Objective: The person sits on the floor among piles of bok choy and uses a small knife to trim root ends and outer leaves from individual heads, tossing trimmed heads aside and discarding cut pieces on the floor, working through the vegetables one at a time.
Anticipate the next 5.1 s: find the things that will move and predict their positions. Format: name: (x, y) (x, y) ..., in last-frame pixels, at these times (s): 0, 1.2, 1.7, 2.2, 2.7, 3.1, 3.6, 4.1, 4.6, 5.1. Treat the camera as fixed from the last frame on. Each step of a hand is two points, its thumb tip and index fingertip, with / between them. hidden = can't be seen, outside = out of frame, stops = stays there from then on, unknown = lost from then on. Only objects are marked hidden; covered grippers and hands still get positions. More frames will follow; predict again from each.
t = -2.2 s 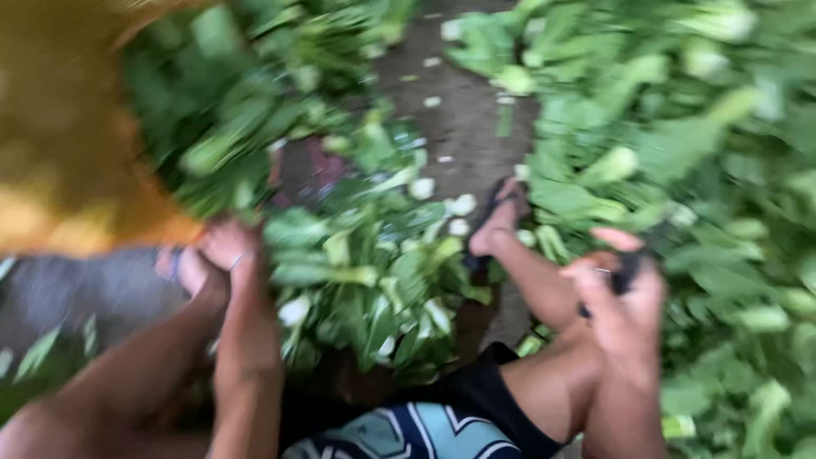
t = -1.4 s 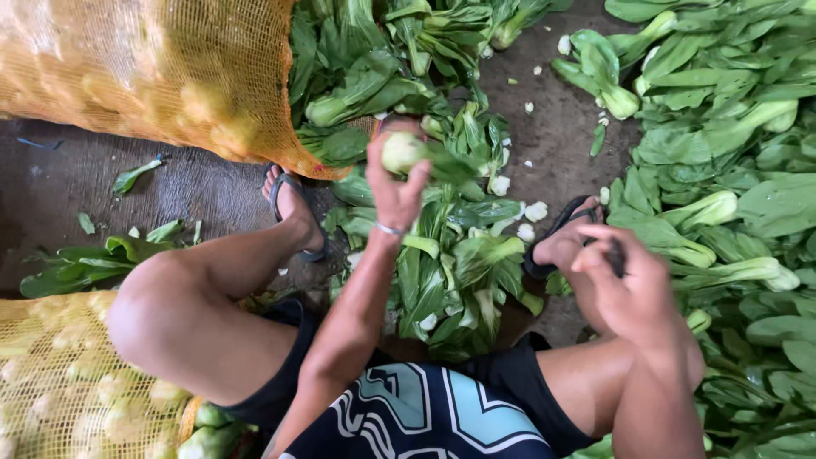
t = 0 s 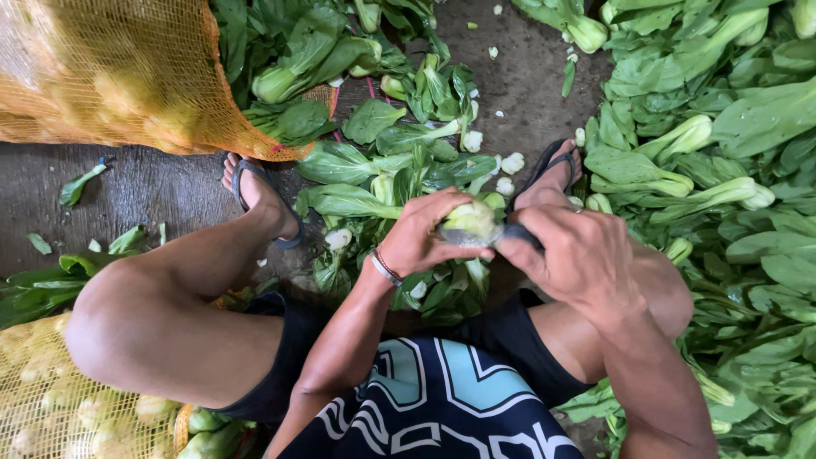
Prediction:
small black-handled knife: (495, 235) (484, 200) (516, 212) (534, 208) (539, 230) (487, 232) (479, 235) (531, 206) (696, 250) (657, 241)
small bok choy head: (468, 222) (475, 223) (472, 231) (478, 223) (446, 195) (463, 209) (464, 219) (454, 232) hidden hidden
left hand: (485, 259)/(476, 208) (468, 215)/(486, 194) (440, 187)/(448, 164) (476, 250)/(479, 204) (446, 224)/(441, 177) (451, 236)/(463, 190) (468, 253)/(471, 207) (457, 263)/(468, 218) (411, 163)/(408, 151) (311, 104)/(291, 70)
right hand: (500, 239)/(526, 222) (466, 246)/(485, 193) (477, 244)/(481, 195) (484, 238)/(503, 204) (492, 253)/(509, 239) (480, 256)/(510, 218) (478, 249)/(512, 226) (519, 208)/(524, 201) (700, 221)/(696, 197) (602, 261)/(621, 216)

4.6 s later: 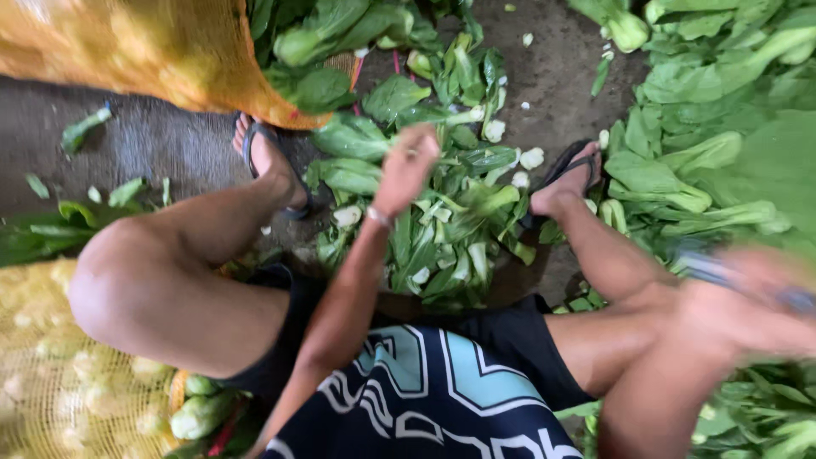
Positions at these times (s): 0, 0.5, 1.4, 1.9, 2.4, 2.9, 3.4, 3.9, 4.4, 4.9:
small black-handled knife: (739, 279) (691, 261) (614, 234) (551, 193) (571, 177) (571, 168) (592, 161) (541, 183) (504, 212) (500, 216)
large bok choy head: (321, 34) (321, 34) (392, 6) (541, 158) (511, 191) (468, 177) (457, 178) (475, 142) (497, 172) (495, 180)
left hand: (439, 145)/(436, 131) (337, 66)/(320, 27) (392, 64)/(357, 46) (512, 120)/(529, 161) (513, 218)/(523, 140) (458, 184)/(486, 150) (451, 126)/(479, 124) (472, 186)/(476, 99) (489, 218)/(498, 133) (491, 232)/(488, 146)
right hand: (751, 251)/(749, 223) (629, 274)/(655, 229) (577, 235)/(606, 200) (507, 220)/(590, 140) (519, 190)/(547, 143) (533, 184)/(542, 142) (573, 149)/(560, 141) (521, 197)/(538, 168) (506, 219)/(536, 216) (502, 230)/(540, 210)

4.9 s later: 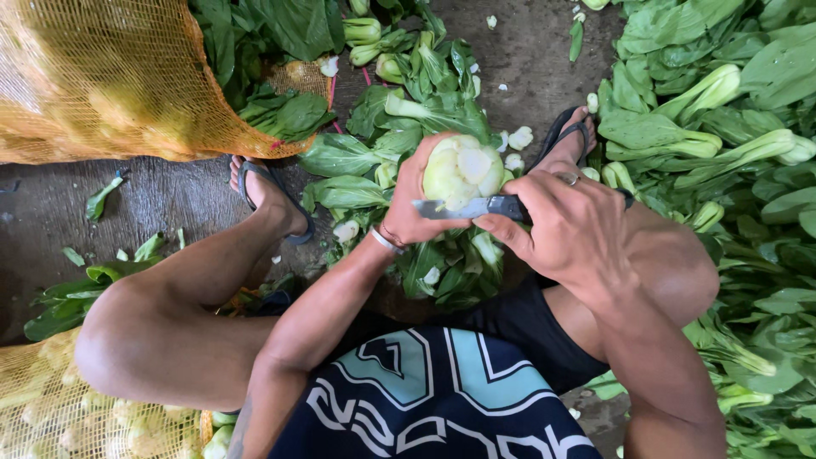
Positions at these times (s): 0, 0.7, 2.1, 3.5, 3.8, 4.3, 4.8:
small black-handled knife: (477, 207) (499, 202) (709, 110) (584, 168) (567, 188) (492, 196) (490, 203)
large bok choy head: (462, 172) (454, 207) (567, 209) (543, 172) (518, 219) (473, 163) (481, 178)
broad bok choy leaf with white stalk: hidden hidden hidden (490, 190) (376, 194) (384, 142) (384, 142)
left hand: (478, 224)/(459, 140) (478, 253)/(478, 179) (467, 160)/(418, 81) (503, 235)/(487, 168) (501, 278)/(498, 132) (482, 205)/(463, 132) (483, 219)/(469, 150)
right hand: (480, 220)/(517, 192) (505, 201)/(535, 178) (637, 221)/(629, 120) (525, 208)/(550, 136) (532, 256)/(518, 175) (494, 207)/(521, 190) (489, 211)/(536, 196)

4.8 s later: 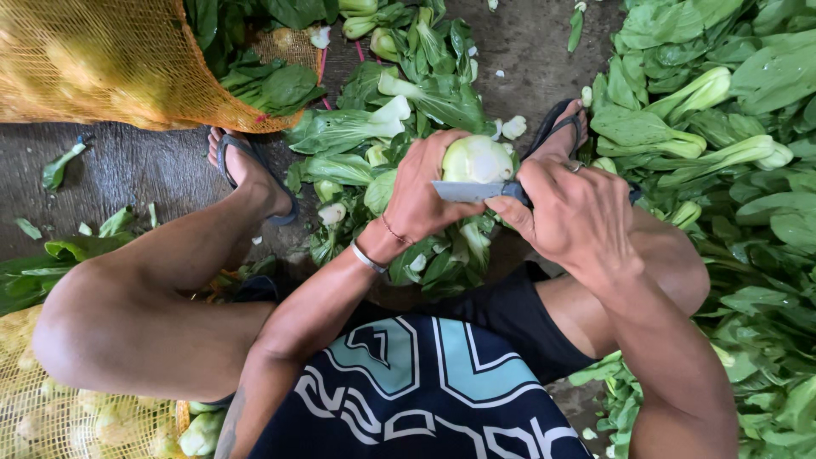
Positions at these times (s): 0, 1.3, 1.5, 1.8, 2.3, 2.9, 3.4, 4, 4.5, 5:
small black-handled knife: (487, 191) outside outside (757, 136) (667, 136) (627, 153) (598, 129) (592, 207) (556, 127) (515, 147)
large bok choy head: (477, 164) (631, 127) hidden hidden hidden hidden hidden hidden hidden hidden
slender bok choy head: hidden hidden hidden hidden hidden (266, 65) (323, 56) (328, 58) (448, 70) (485, 129)
left hand: (476, 207)/(467, 135) (384, 120)/(347, 71) (387, 118)/(357, 83) (395, 116)/(358, 77) (238, 74)/(215, 54) (247, 77)/(240, 70) (338, 84)/(316, 52) (332, 49)/(324, 35) (444, 75)/(450, 42) (476, 152)/(488, 105)
right hand: (486, 199)/(533, 186) (728, 128)/(779, 108) outside (710, 117)/(723, 104) (576, 86)/(561, 89) (607, 177)/(616, 136) (573, 152)/(588, 108) (590, 211)/(586, 190) (542, 136)/(559, 117) (519, 154)/(544, 146)

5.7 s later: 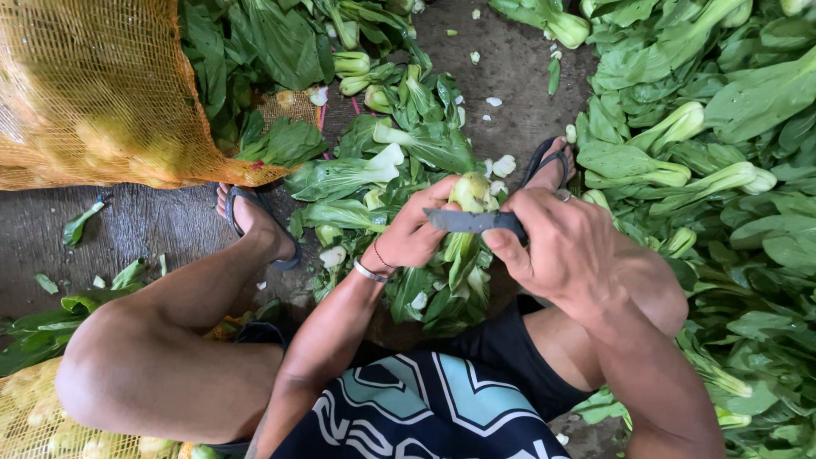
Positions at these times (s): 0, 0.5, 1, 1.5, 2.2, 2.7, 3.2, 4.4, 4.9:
small black-handled knife: (481, 222) (478, 227) (551, 193) (508, 194) (570, 182) (721, 250) (693, 274) (602, 147) (557, 145)
slender bok choy head: (471, 204) (470, 214) (460, 224) (476, 205) (509, 228) hidden hidden hidden hidden
small round-based bok choy head: hidden hidden hidden hidden hidden hidden hidden (445, 167) (458, 206)
leafy pale green bok choy head: hidden hidden hidden hidden hidden hidden hidden (462, 137) (509, 196)
left hand: (463, 213)/(481, 192) (464, 226)/(478, 215) (455, 233)/(474, 205) (484, 235)/(462, 193) (435, 200)/(423, 167) (277, 143)/(271, 141) (248, 160)/(218, 148) (450, 193)/(445, 79) (468, 203)/(487, 153)
right hand: (486, 228)/(515, 215) (483, 234)/(525, 225) (540, 199)/(529, 199) (471, 215)/(485, 191) (548, 218)/(539, 188) (544, 137)/(551, 153) (524, 125)/(550, 151) (533, 180)/(561, 117) (496, 198)/(509, 145)

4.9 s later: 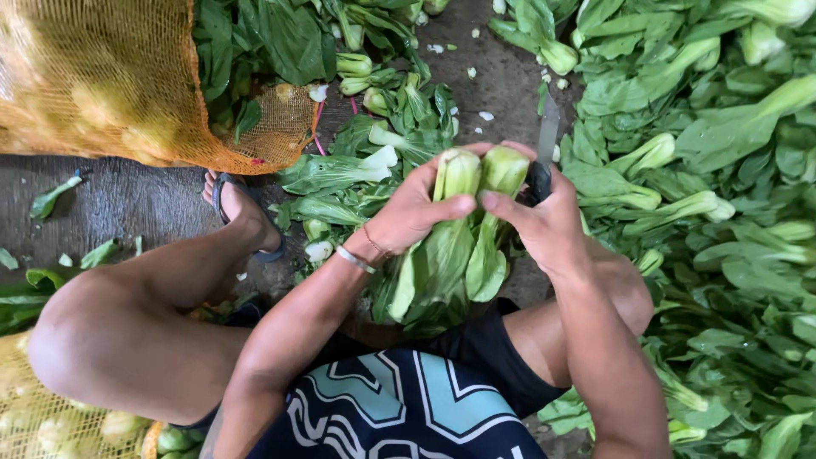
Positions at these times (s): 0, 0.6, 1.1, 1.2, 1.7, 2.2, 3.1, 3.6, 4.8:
small black-handled knife: (544, 153) (572, 149) (526, 172) (521, 175) (509, 207) (501, 171) (484, 197) (484, 195) (472, 226)
small round-based bok choy head: (449, 204) (406, 182) (439, 202) (431, 201) (406, 190) (427, 204) (426, 210) (408, 210) (397, 219)
leafy pale green bok choy head: (497, 198) (506, 200) (470, 201) (468, 204) (483, 272) (452, 172) (458, 207) (441, 218) (431, 196)
left hand: (459, 201)/(479, 157) (441, 190)/(415, 163) (466, 213)/(452, 169) (454, 214)/(446, 172) (424, 209)/(422, 178) (461, 215)/(438, 183) (452, 235)/(448, 196) (435, 238)/(440, 205) (431, 237)/(426, 203)
right hand: (485, 197)/(500, 151) (519, 177)/(522, 156) (482, 204)/(492, 160) (479, 211)/(491, 162) (490, 260)/(475, 216) (461, 203)/(475, 171) (445, 212)/(463, 181) (466, 205)/(466, 194) (464, 228)/(493, 231)

